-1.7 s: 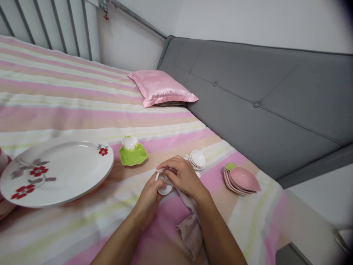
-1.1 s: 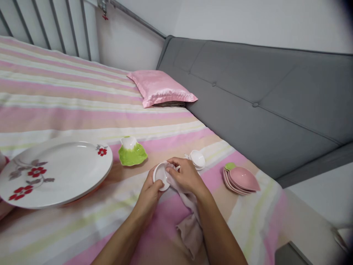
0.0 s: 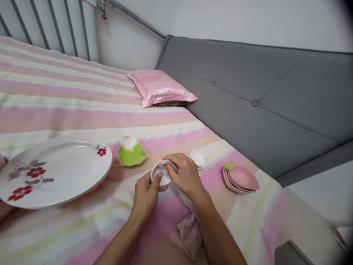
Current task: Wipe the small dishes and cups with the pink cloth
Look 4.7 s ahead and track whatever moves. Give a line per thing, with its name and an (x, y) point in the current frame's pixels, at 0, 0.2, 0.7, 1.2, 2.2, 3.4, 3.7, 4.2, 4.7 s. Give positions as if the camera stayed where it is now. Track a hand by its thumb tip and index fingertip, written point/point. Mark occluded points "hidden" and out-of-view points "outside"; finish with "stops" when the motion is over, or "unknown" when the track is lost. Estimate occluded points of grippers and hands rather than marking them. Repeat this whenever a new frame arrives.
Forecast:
small white dish: (161, 175) (160, 175) (159, 174) (162, 175) (159, 169) (163, 177) (162, 175) (158, 171) (153, 169)
pink cloth: (189, 223) (188, 223) (188, 215) (189, 222) (188, 221) (189, 221) (190, 220) (189, 220) (193, 222)
left hand: (164, 173)/(165, 171) (164, 172)/(164, 171) (163, 171)/(163, 173) (165, 173)/(164, 169) (162, 170)/(161, 164) (163, 174)/(164, 168) (162, 172)/(163, 168) (159, 171)/(159, 169) (155, 170)/(153, 167)
right hand: (169, 165)/(161, 161) (169, 164)/(160, 157) (173, 157)/(163, 155) (167, 165)/(159, 160) (169, 163)/(165, 168) (168, 165)/(160, 162) (168, 163)/(162, 159) (168, 163)/(162, 164) (172, 178)/(175, 187)

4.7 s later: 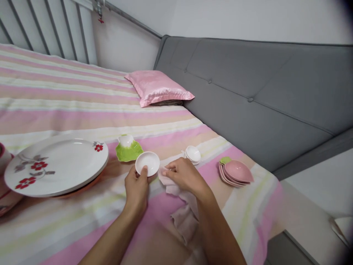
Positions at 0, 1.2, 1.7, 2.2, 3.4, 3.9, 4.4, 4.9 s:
small white dish: (147, 163) (133, 214) outside hidden hidden (204, 197) (204, 195) (204, 195)
pink cloth: (184, 210) (195, 232) outside outside (187, 223) (169, 224) (183, 232) (214, 224)
left hand: (149, 164)/(148, 163) (134, 221)/(128, 213) unknown
right hand: (165, 171)/(167, 180) (201, 233)/(204, 215) outside outside (212, 206)/(203, 193) (238, 199)/(227, 195) (258, 215)/(249, 241) (258, 219)/(251, 201)

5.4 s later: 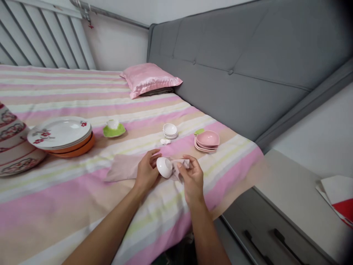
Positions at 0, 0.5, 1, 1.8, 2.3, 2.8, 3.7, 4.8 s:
small white dish: (164, 167) (163, 162) (171, 167) (166, 162) (168, 170) (169, 168) (158, 162) (164, 159)
left hand: (163, 166)/(160, 153) (163, 161)/(162, 160) (175, 173)/(177, 164) (168, 172)/(171, 165) (172, 179)/(169, 178) (172, 179)/(169, 174) (155, 157)/(158, 154) (162, 163)/(163, 171)
right hand: (179, 164)/(184, 158) (168, 172)/(165, 168) (176, 166)/(175, 161) (170, 166)/(166, 161) (173, 163)/(171, 157) (175, 160)/(174, 157) (174, 161)/(171, 155) (168, 166)/(164, 160)

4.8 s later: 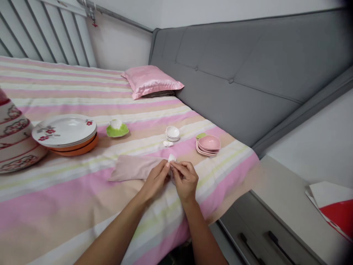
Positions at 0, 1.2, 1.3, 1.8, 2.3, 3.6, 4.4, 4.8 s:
small white dish: (172, 160) (160, 161) (160, 160) (165, 168) (165, 167) (166, 168) (162, 164) (164, 166)
pink cloth: (139, 168) (128, 168) (128, 168) (133, 168) stops
left hand: (171, 164)/(171, 172) (154, 158)/(155, 156) (153, 157)/(154, 154) (164, 160)/(165, 162) (167, 162)/(167, 164) (169, 164)/(169, 165) (163, 160)/(164, 162) (166, 161)/(167, 162)
right hand: (175, 167)/(172, 161) (164, 174)/(159, 171) (166, 173)/(162, 169) (176, 164)/(174, 161) (174, 165)/(172, 161) (175, 166)/(173, 163) (170, 169)/(167, 167) (174, 166)/(171, 164)

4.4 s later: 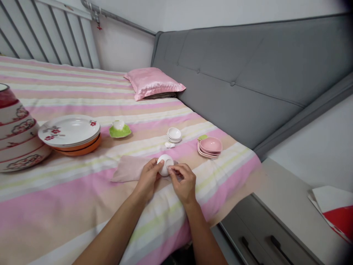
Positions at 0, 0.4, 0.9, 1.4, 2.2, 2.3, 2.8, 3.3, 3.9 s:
left hand: (165, 160)/(166, 163) (168, 162)/(169, 163) (170, 163)/(170, 166) (165, 160)/(166, 163) (171, 164)/(170, 167) (171, 164)/(171, 167) (167, 160)/(167, 162) (175, 170)/(175, 171) (166, 162)/(165, 164)
right hand: (172, 170)/(169, 168) (176, 167)/(173, 165) (173, 169)/(170, 167) (171, 171)/(169, 169) (174, 169)/(171, 166) (173, 170)/(170, 167) (175, 168)/(173, 166) (177, 168)/(175, 166) (173, 150)/(170, 146)

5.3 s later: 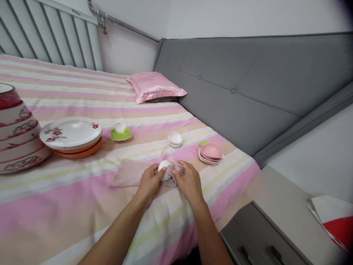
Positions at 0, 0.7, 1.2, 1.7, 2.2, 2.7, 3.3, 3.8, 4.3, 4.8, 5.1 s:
small white dish: (165, 170) (163, 170) (169, 169) (162, 172) (167, 170) (167, 164) (168, 163) (169, 165) (168, 162) (169, 164) (168, 168)
left hand: (168, 167)/(167, 169) (171, 174)/(169, 171) (171, 176)/(172, 172) (169, 173)/(167, 172) (173, 175)/(171, 172) (171, 171)/(167, 165) (170, 170)/(167, 164) (168, 166)/(165, 161) (166, 164)/(165, 163) (167, 165)/(163, 165) (166, 165)/(165, 161)
right hand: (174, 171)/(176, 160) (175, 168)/(172, 161) (178, 164)/(176, 157) (169, 170)/(165, 162) (175, 168)/(172, 156) (179, 165)/(176, 154) (175, 166)/(173, 162) (175, 166)/(171, 164) (170, 169)/(168, 163) (173, 168)/(167, 165) (176, 167)/(168, 166)

